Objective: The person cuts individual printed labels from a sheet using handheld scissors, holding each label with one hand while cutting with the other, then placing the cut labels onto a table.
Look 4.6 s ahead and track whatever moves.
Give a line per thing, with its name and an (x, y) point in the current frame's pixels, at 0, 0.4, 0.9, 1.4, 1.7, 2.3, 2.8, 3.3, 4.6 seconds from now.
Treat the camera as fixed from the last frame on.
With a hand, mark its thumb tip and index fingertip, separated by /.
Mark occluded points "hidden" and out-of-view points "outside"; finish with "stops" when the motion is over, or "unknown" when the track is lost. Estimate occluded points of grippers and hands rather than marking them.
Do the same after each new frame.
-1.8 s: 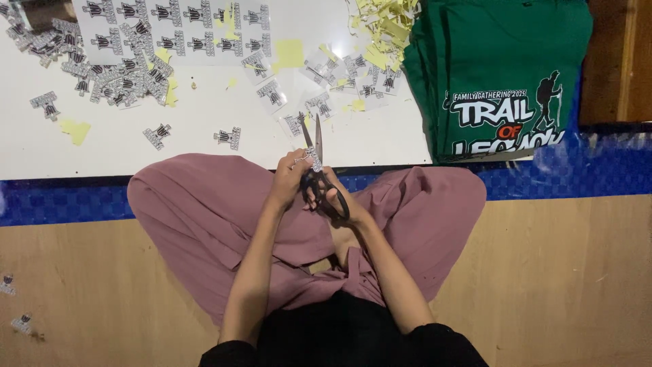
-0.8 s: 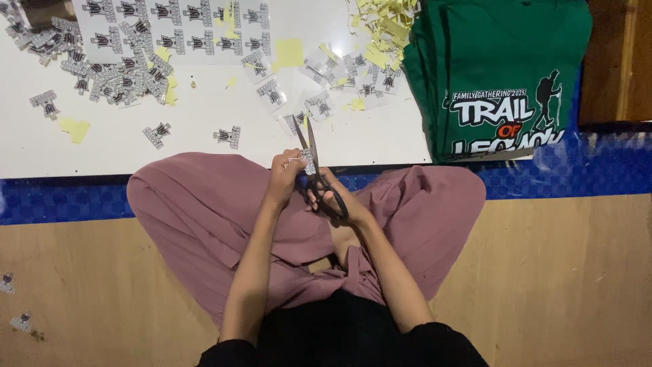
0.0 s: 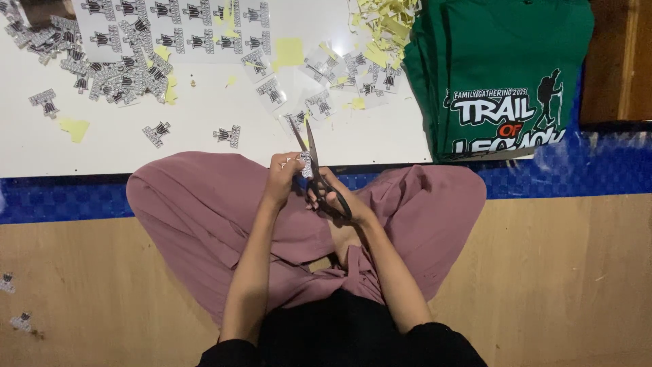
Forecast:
black-handled scissors: (315, 173) (314, 174) (314, 174) (317, 170) (316, 170) (325, 166) (385, 145) (392, 140) (389, 138)
small printed label: (300, 163) (299, 164) (299, 164) (308, 158) (307, 159) (296, 154) (213, 119) stops
small printed label: (295, 120) (295, 120) (295, 120) (295, 120) (295, 120) (295, 120) (295, 120) (306, 108) (327, 99)
small printed label: (319, 104) (319, 104) (319, 104) (319, 104) (319, 104) (319, 104) (319, 104) (330, 91) (355, 92)
left hand: (305, 162)/(303, 172) (302, 162)/(300, 171) (304, 163)/(302, 172) (308, 156)/(311, 159) (313, 158)/(309, 171) (303, 148)/(300, 166) (314, 149)/(294, 124) (353, 127)/(319, 90) (305, 168)/(300, 141)
right hand: (330, 195)/(304, 179) (329, 197)/(304, 181) (328, 196)/(305, 182) (328, 191)/(306, 174) (327, 192)/(305, 176) (333, 186)/(312, 168) (363, 156)/(378, 135) (372, 145)/(386, 132) (374, 140)/(387, 128)

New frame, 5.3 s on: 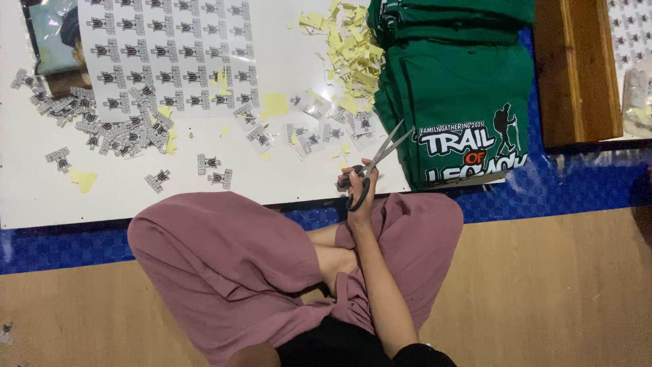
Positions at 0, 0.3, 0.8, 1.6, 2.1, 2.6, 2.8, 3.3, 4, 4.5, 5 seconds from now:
black-handled scissors: (367, 169) (367, 168) (347, 174) (335, 176) (363, 173) (361, 168) (362, 168) (333, 166) (325, 168) (321, 166) (322, 195)
small printed label: (209, 163) (209, 163) (209, 163) (209, 163) (207, 166) (142, 164) (142, 164) hidden hidden hidden hidden
small printed label: (220, 178) (220, 178) (220, 178) (220, 178) (207, 183) (155, 174) (155, 174) hidden hidden hidden hidden
small printed label: (261, 138) (261, 138) (265, 148) (308, 189) (335, 173) (333, 171) (332, 171) (314, 177) (302, 185) (304, 176) (283, 164)
small printed label: (246, 116) (246, 116) (245, 130) (256, 150) stops
left hand: (282, 156)/(277, 139) (269, 143)/(260, 129) (268, 160)/(251, 150) (311, 180)/(305, 183) (267, 173)/(242, 157) (296, 165)/(267, 140) (319, 186)/(306, 154) (315, 185)/(307, 190) (308, 187)/(306, 185) (299, 176)/(301, 173) (277, 170)/(282, 180)
right hand: (354, 173)/(364, 161) (354, 173)/(363, 161) (326, 185)/(345, 161) (316, 188)/(329, 174) (344, 175)/(357, 169) (341, 174)/(355, 167) (341, 174)/(355, 167) (319, 177)/(330, 164) (310, 179)/(315, 160) (309, 185)/(316, 164) (314, 205)/(306, 198)

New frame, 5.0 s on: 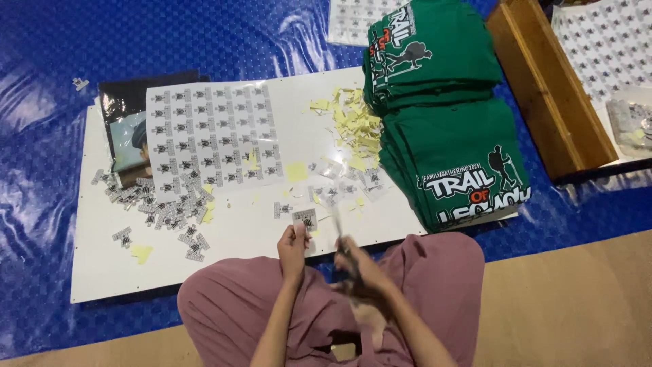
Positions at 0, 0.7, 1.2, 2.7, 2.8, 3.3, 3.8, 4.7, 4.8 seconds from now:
black-handled scissors: (342, 243) (324, 245) stops
left hand: (301, 226)/(306, 235) (315, 228)/(316, 239) (317, 231)/(318, 238) (314, 232)/(316, 242) (316, 232)/(316, 241) (315, 231)/(316, 242) (307, 231)/(311, 242) stops
right hand: (336, 252)/(328, 248) (318, 257)/(314, 249) (325, 259)/(324, 235) (329, 260)/(315, 257) stops

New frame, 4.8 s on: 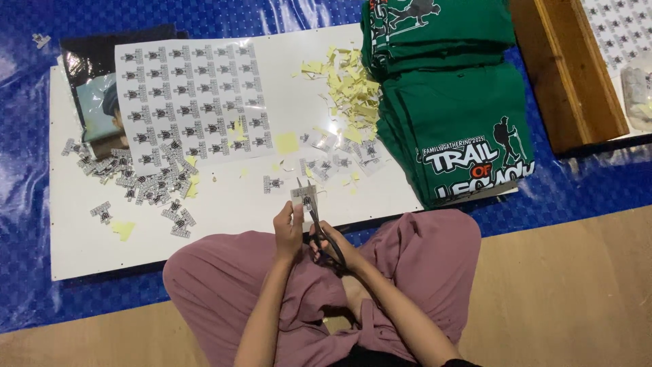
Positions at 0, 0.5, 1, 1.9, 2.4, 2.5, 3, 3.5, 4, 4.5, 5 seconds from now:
small printed label: (305, 198) (307, 199) (307, 200) (302, 210) stops
left hand: (297, 207)/(302, 219) (301, 205)/(303, 221) (301, 205)/(303, 222) (302, 206)/(304, 217) (301, 203)/(299, 217) (302, 205)/(302, 219) (304, 213)/(302, 224) stops

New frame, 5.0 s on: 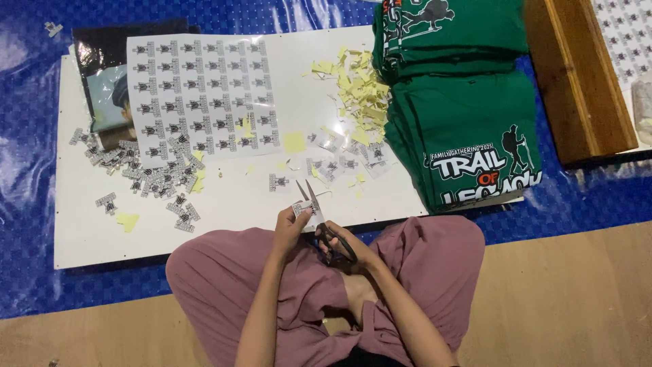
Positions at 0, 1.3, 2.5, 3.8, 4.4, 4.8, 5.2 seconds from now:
left hand: (311, 211)/(309, 219) (303, 198)/(304, 211) (311, 203)/(307, 219) stops
right hand: (330, 239)/(314, 239) (336, 232)/(319, 222) (327, 240)/(311, 234) stops

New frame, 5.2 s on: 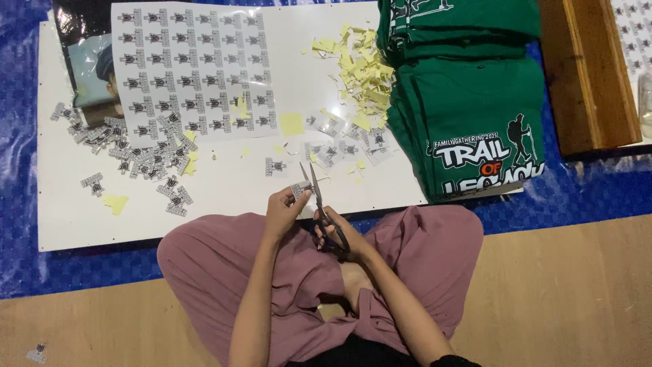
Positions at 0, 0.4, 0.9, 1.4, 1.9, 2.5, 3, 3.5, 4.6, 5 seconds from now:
black-handled scissors: (319, 203) (319, 203) (319, 204) (330, 208) (351, 193) (349, 193) (327, 212) (325, 210) (322, 203) (323, 203)
small printed label: (302, 190) (302, 190) (299, 189) (278, 182) (324, 205) (331, 195) (314, 183) stops
left hand: (310, 191)/(305, 205) (311, 191)/(304, 206) (307, 186)/(303, 199) (272, 176)/(277, 183) (326, 209)/(324, 209) (321, 197)/(320, 202) (302, 189)/(303, 196) (308, 189)/(309, 199) stops
right hand: (328, 226)/(312, 221) (327, 227)/(311, 221) (325, 225)/(310, 220) (322, 230)/(324, 217) (329, 209)/(340, 197) (331, 208)/(338, 194) (330, 231)/(327, 231) (327, 228)/(323, 228) (339, 227)/(305, 219) (343, 226)/(305, 219)

